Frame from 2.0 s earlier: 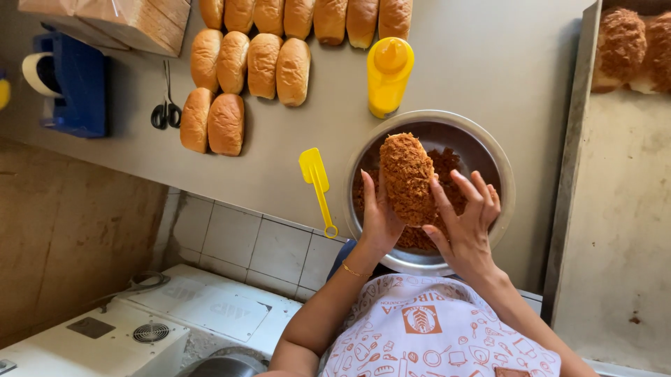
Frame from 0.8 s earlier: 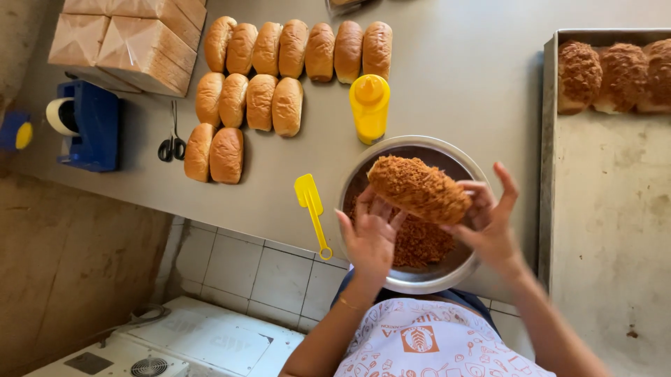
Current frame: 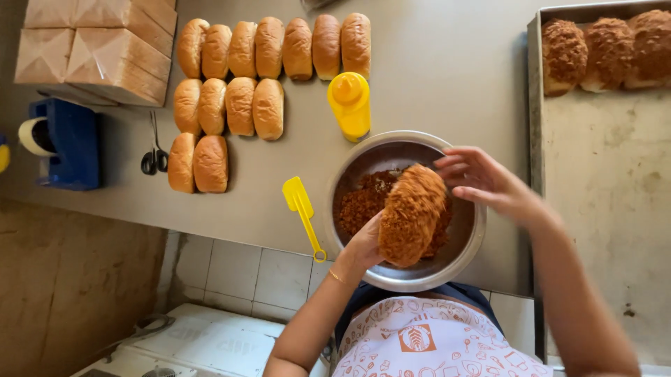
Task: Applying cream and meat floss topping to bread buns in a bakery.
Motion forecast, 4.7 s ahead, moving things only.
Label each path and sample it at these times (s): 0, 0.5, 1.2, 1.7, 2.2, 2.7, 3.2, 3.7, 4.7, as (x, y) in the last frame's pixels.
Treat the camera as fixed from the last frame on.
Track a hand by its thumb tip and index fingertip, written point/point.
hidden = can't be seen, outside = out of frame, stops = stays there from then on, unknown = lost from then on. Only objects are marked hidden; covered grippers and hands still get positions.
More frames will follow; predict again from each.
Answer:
floss-coated bun: (411, 215) (428, 202) (428, 215) (433, 210) (541, 207) (515, 205) (459, 207) (629, 191) (603, 144)
left hand: (391, 206)/(411, 196) (400, 207)/(408, 188) (380, 176)/(398, 191) (368, 180)/(401, 194) (456, 186)/(479, 184) (453, 207)/(459, 184) (397, 228)/(416, 184) (536, 209)/(561, 173) (544, 168)/(538, 170)
right hand: (458, 195)/(446, 157) (412, 252)/(480, 217) (437, 255)/(497, 213) (438, 255)/(499, 213) (498, 257)/(586, 234) (490, 255)/(572, 219) (455, 249)/(524, 206) (563, 238)/(659, 228) (550, 198)/(624, 173)

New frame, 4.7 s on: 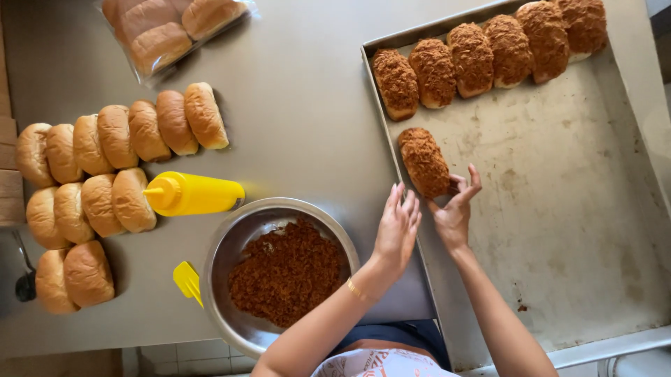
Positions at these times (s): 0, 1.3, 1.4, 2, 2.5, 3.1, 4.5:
floss-coated bun: (424, 162) (400, 150) stops
steel bowl of meat floss: (281, 278) (281, 278) (281, 278) (281, 278) (281, 278) (281, 278) (310, 242)
yellow spatula: (196, 293) (196, 293) (196, 293) (196, 293) (196, 293) (196, 293) (223, 272)
left hand: (391, 190)/(399, 184) (265, 249)/(292, 228) (266, 247)/(293, 226) (267, 246)/(294, 224) (258, 252)/(284, 228) (286, 263)/(285, 238) (232, 291)/(209, 283)
right hand: (425, 201)/(473, 167) (439, 146)/(415, 133) (437, 150)/(416, 135) (436, 137)/(414, 118) (442, 179)/(435, 166) (348, 248)/(348, 237) (365, 209)/(365, 170)

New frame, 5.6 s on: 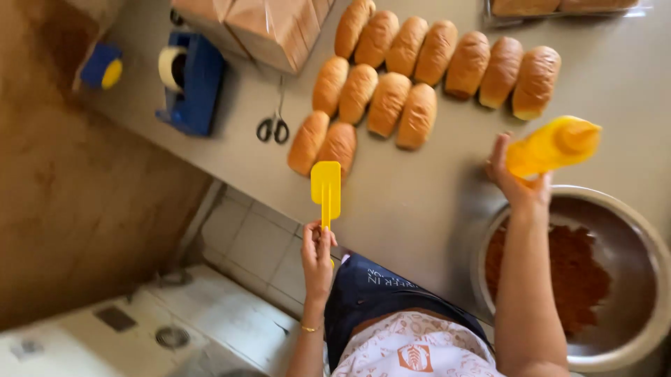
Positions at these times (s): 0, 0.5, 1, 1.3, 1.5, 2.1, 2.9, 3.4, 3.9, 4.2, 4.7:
yellow spatula: (327, 206) (319, 156) (320, 152) (323, 158) (326, 152) (329, 155) (329, 152) (328, 153) (325, 153) (319, 154) (320, 150)
yellow squeeze bottle: (550, 148) (538, 104) (540, 111) (509, 113) (489, 102) (479, 58) (470, 61) (469, 120) (464, 70) (456, 59) (432, 61)
left hand: (325, 231)/(327, 224) (314, 176)/(315, 174) (312, 173)/(315, 171) (317, 172)/(319, 170) (319, 169)/(321, 167) (322, 171)/(323, 168) (320, 170)/(323, 167) (321, 171)/(322, 168) (318, 170)/(319, 167) (313, 171)/(314, 167) (313, 167)/(315, 164)
right hand: (548, 150)/(521, 137) (603, 115)/(610, 96) (523, 136)/(559, 141) (504, 133)/(533, 125) (477, 122)/(529, 118) (473, 76)/(511, 69) (470, 77)/(507, 73) (469, 131)/(507, 136) (465, 88)/(502, 83) (456, 68)/(506, 87) (438, 78)/(471, 76)

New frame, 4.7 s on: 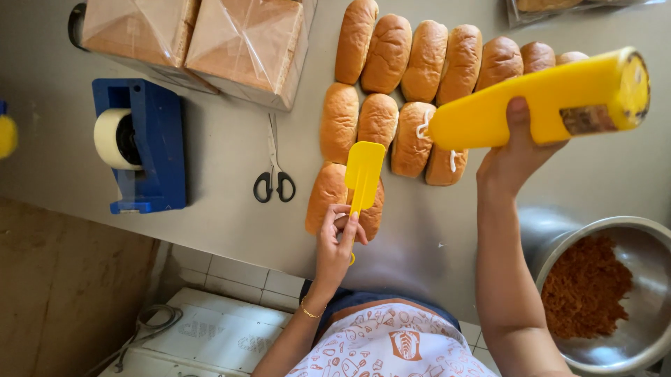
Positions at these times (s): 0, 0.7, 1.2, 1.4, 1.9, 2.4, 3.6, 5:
yellow spatula: (359, 198) (359, 201) (407, 229) (433, 237) (484, 225) (487, 164) (502, 260) (461, 321)
yellow squeeze bottle: (540, 103) (585, 153) (603, 173) (609, 170) (588, 167) stops
golden bread bun: (448, 155) (448, 155) (448, 155) (448, 155) (448, 155) (450, 150) (413, 260) (374, 295)
left hand: (355, 221)/(354, 214) (357, 224)/(355, 219) (397, 250)/(398, 244) (417, 258)/(422, 247) (466, 260)/(458, 241) (443, 217)/(431, 197) (382, 246)/(430, 239) (337, 288)/(378, 269)
right hand: (520, 104)/(556, 91) (638, 156)/(612, 141) (612, 172)/(568, 163) (615, 180)/(551, 165) (478, 227)/(454, 224) (430, 189)/(504, 168) (511, 276)/(507, 267) (481, 321)/(456, 317)

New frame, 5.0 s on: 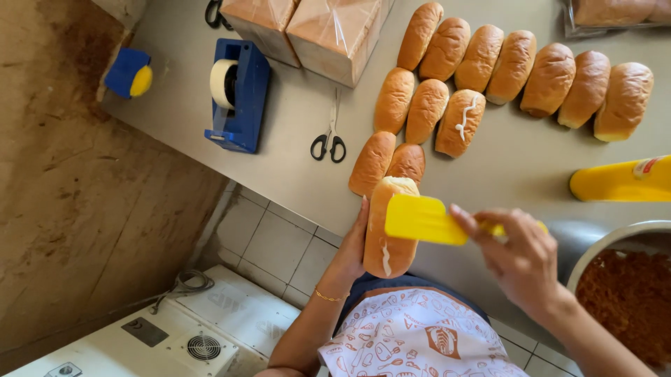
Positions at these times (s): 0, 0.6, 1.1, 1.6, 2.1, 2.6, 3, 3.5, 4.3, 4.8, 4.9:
yellow spatula: (461, 225) (441, 242) (441, 242) (429, 247) (422, 229) (469, 204) (453, 196) (462, 179) (437, 224) (455, 190) (479, 167)
golden bread bun: (391, 227) (387, 206) (383, 203) (369, 202) (368, 204) (367, 205) (363, 206) (364, 222) (369, 239) (357, 243) (356, 234)
left hand: (363, 200)/(399, 199) (358, 181)/(402, 182) (355, 177)/(395, 174) (342, 179)/(377, 175) (342, 172)/(380, 177) (351, 181)/(384, 183) (344, 180)/(377, 182) (352, 189)/(380, 193) (358, 207)/(381, 225) (353, 213)/(375, 221) (349, 205)/(368, 218)
right hand: (479, 233)/(457, 215) (461, 247)/(431, 228) (458, 245)/(434, 229) (450, 248)/(415, 232) (436, 235)/(413, 218) (475, 198)/(454, 190) (457, 188)/(429, 185) (459, 170)/(463, 165) (454, 217)/(421, 210) (470, 188)/(430, 178) (490, 176)/(451, 158)

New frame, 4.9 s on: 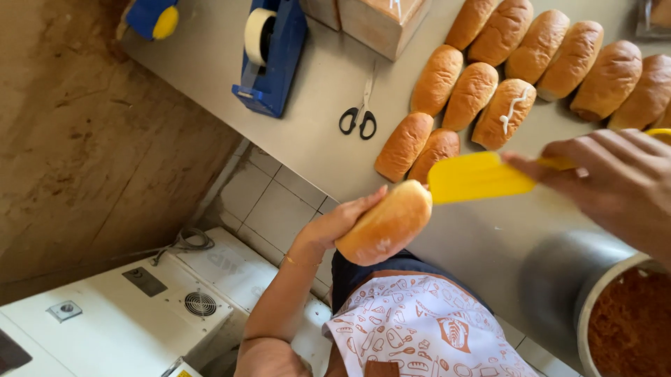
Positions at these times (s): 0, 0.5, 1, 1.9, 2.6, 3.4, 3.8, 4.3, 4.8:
steel bowl of meat floss: (640, 325) (640, 325) (640, 325) (640, 325) (640, 325) (640, 325) (640, 325) (640, 325) (653, 318)
yellow spatula: (535, 170) (501, 193) (509, 174) (459, 217) (468, 206) (544, 179) (508, 201) (504, 218) (504, 218)
golden bread bun: (385, 223) (388, 214) (382, 219) (390, 194) (400, 218) (367, 204) (373, 194) (420, 201) (485, 255)
left hand: (380, 192)/(395, 208) (381, 182)/(401, 190) (366, 170)/(410, 198) (372, 160)/(401, 173) (368, 172)/(397, 180) (347, 167)/(374, 172) (355, 168)/(381, 171) (398, 175)/(419, 179) (469, 236)/(487, 234)
right hand: (544, 181)/(506, 156) (518, 187)/(474, 179) (513, 177)/(490, 161) (468, 199)/(468, 198) (482, 209)/(460, 192) (529, 202)/(520, 197) (497, 218)/(503, 212) (519, 251)/(520, 248) outside

